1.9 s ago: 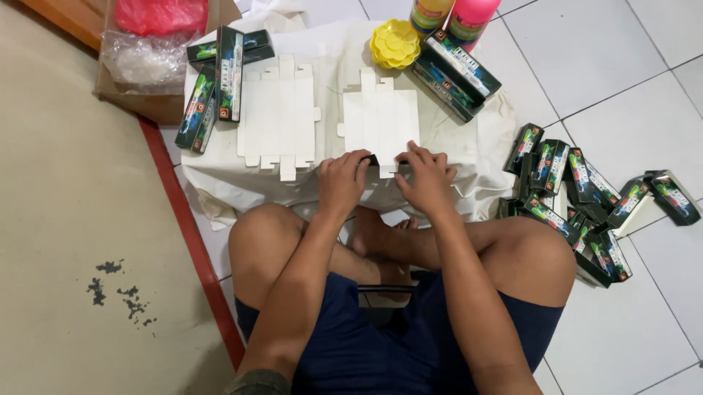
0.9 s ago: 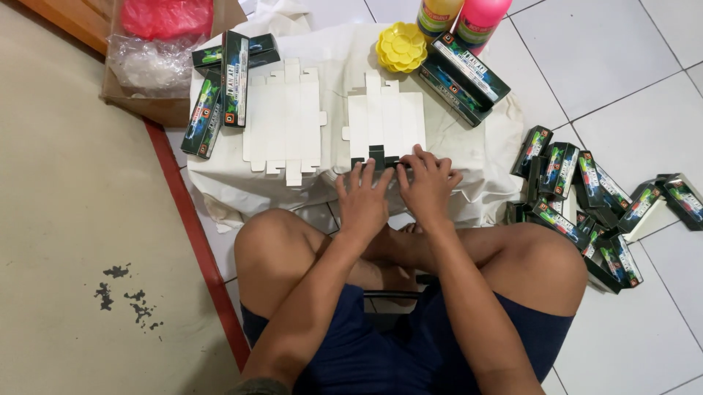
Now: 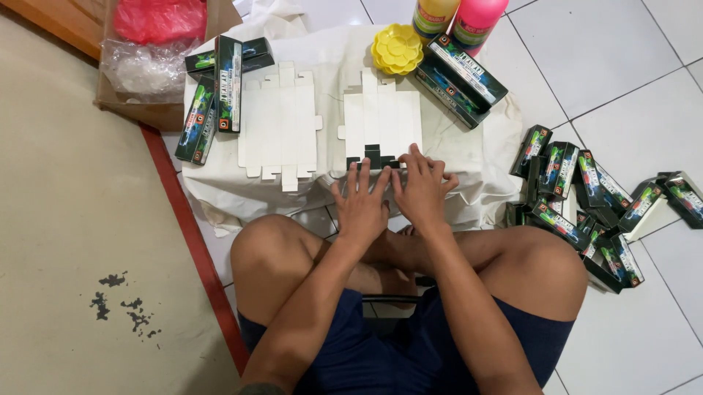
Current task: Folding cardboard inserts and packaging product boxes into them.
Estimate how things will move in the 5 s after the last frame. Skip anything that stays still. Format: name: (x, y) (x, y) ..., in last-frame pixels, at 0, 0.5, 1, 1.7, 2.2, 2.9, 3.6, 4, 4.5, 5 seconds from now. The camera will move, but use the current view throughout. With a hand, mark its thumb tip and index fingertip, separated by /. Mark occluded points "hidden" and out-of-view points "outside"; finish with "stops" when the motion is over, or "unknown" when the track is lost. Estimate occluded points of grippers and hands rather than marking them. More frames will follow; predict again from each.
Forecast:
left hand: (383, 206)/(388, 168) (383, 195)/(386, 166) (379, 183)/(386, 164) (376, 200)/(383, 168) (374, 197)/(384, 168) (384, 201)/(397, 166) (384, 199)/(390, 173) (372, 206)/(366, 168) (364, 194)/(361, 166) (365, 186)/(364, 164)
right hand: (396, 173)/(401, 162) (395, 172)/(396, 167) (395, 169)/(396, 166) (406, 170)/(404, 152) (405, 166)/(410, 163) (406, 177)/(405, 166) (393, 191)/(393, 162) (386, 194)/(388, 165) (377, 191)/(372, 166) (376, 190)/(371, 165)

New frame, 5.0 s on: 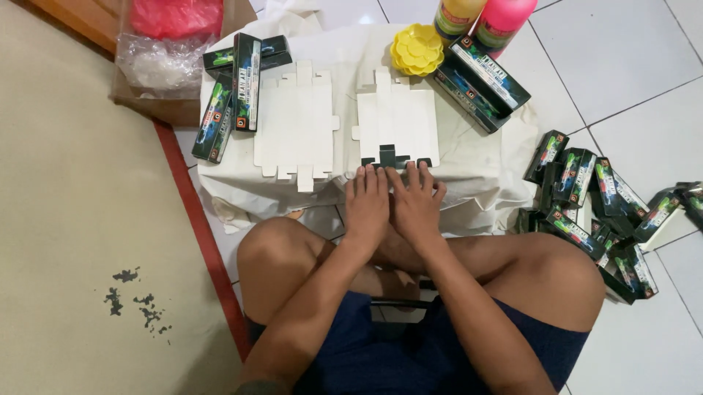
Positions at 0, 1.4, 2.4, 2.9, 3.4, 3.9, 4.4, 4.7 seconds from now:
left hand: (381, 191)/(380, 168) (387, 177)/(384, 171) (382, 175)/(373, 145) (383, 176)/(384, 151) (388, 180)/(381, 151) (385, 176)/(382, 149) (385, 180)/(385, 156) (384, 185)/(385, 167)
right hand: (392, 195)/(388, 170) (399, 161)/(401, 150) (396, 167)/(397, 146) (396, 171)/(396, 147) (396, 170)/(399, 145) (396, 170)/(393, 158) (397, 171)/(395, 156) (419, 157)/(414, 150)

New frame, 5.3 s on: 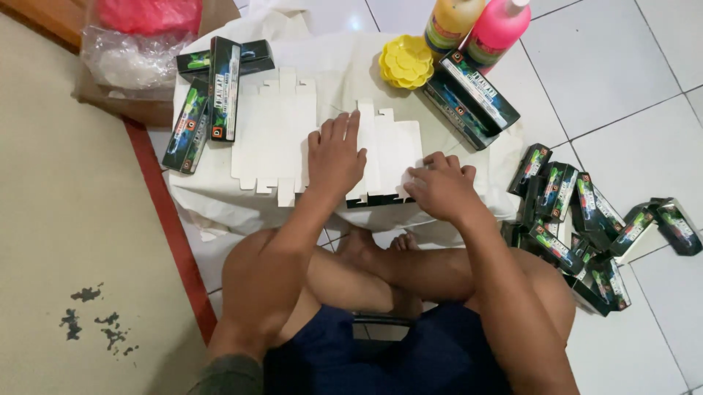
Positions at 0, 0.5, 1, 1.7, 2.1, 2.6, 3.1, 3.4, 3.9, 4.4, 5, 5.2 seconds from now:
die-cut carton, white inside and printed black outside: (383, 159) (381, 160) (385, 172) (381, 178) (379, 185) (379, 185) (384, 187) (387, 193) (391, 192) (386, 192) stops
left hand: (361, 150)/(357, 116) (362, 154)/(361, 135) (366, 153)/(365, 148) (360, 153)/(364, 122) (366, 154)/(365, 113) (372, 154)/(378, 134) (377, 177)/(378, 148) (380, 175)/(381, 150) (384, 171)/(385, 147) (381, 174)/(382, 152) (380, 168)/(384, 152) (381, 168)/(384, 149)
right hand: (408, 186)/(410, 176) (404, 150)/(400, 115) (397, 143)/(403, 132) (396, 154)/(395, 147) (387, 172)/(388, 153) (388, 172)/(389, 153) (387, 176)/(390, 151) (388, 176)/(390, 153) (398, 173)/(389, 150) (388, 180)/(390, 153) stops

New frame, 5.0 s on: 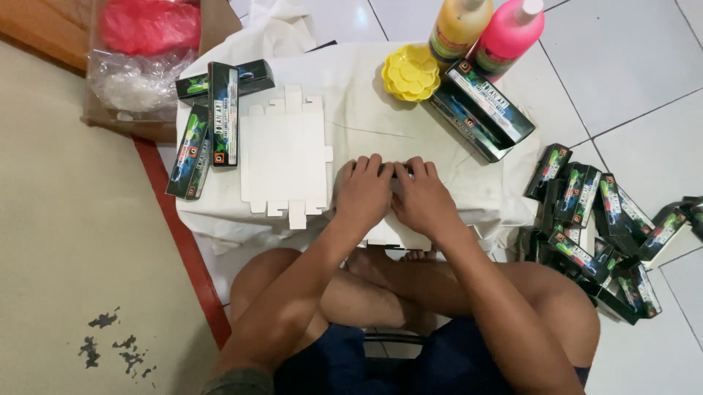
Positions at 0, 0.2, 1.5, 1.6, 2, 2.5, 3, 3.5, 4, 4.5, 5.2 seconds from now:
die-cut carton, white inside and printed black outside: (391, 212) (390, 211) (391, 211) (392, 213) (400, 206) (401, 211) (403, 212) (400, 206) (399, 205) (402, 205) (405, 208)
left hand: (386, 187)/(389, 169) (387, 187)/(390, 166) (386, 184)/(390, 171) (388, 188)/(390, 173) (379, 192)/(372, 181) (371, 186)/(365, 179) (382, 187)/(389, 166) (385, 192)/(382, 170) (356, 179)/(367, 173) (365, 185)/(368, 179) (401, 198)/(401, 176)
right hand: (391, 199)/(397, 169) (390, 199)/(395, 171) (391, 194)/(395, 170) (389, 193)/(394, 172) (416, 200)/(413, 176) (428, 210)/(429, 182) (432, 198)/(427, 178) (425, 182)/(418, 176) (447, 175)/(438, 167) (444, 180)/(436, 176) (412, 196)/(412, 180)

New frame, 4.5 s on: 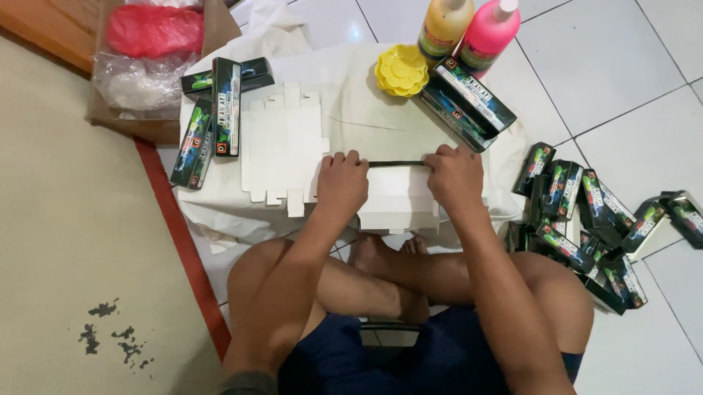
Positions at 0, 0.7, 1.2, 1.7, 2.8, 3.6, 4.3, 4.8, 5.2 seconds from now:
left hand: (360, 174)/(363, 169) (394, 184)/(394, 164) (394, 180)/(394, 165) (382, 171)/(386, 163) (352, 158)/(355, 161) (344, 155)/(355, 159) (345, 160)/(348, 165) (343, 165)/(349, 165) (354, 168)/(362, 166)
right hand: (435, 167)/(427, 165) (404, 183)/(404, 169) (406, 185)/(404, 170) (410, 179)/(407, 162) (432, 166)/(431, 163) (434, 163)/(428, 154) (437, 171)/(431, 161) (426, 173)/(423, 164) (420, 174)/(417, 167)

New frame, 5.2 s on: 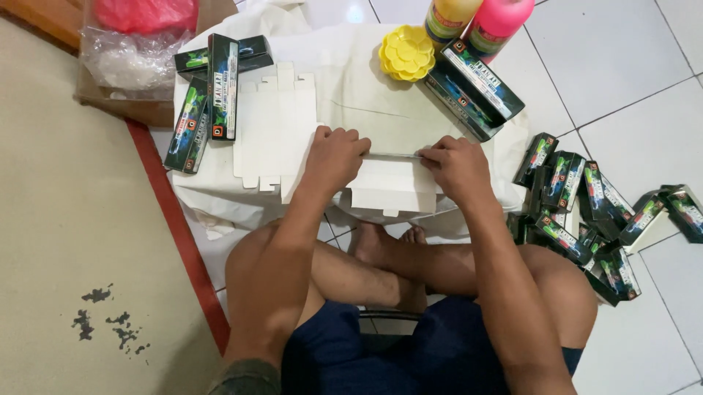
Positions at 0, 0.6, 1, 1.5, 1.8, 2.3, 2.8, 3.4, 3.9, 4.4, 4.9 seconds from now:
die-cut carton, white inside and printed black outside: (393, 180) (396, 173) (395, 174) (396, 166) (397, 166) (400, 167) (398, 166) (398, 172) (420, 129) (374, 202) (359, 198)
left hand: (354, 154)/(364, 152) (359, 154)/(364, 155) (364, 158)/(368, 151) (363, 157)/(371, 151) (358, 157)/(369, 157) (349, 164)/(372, 158) (368, 163)/(376, 149) (371, 172)/(378, 162) (391, 164)/(376, 146) (385, 222)/(384, 214) (354, 182)/(358, 178)
right hand: (423, 161)/(420, 153) (430, 159)/(426, 162) (420, 163)/(420, 156) (425, 159)/(423, 154) (431, 162)/(425, 154) (444, 166)/(437, 162) (431, 167)/(425, 156) (423, 181)/(420, 167) (425, 173)/(434, 170) (386, 237)/(384, 231) (378, 236)/(387, 236)

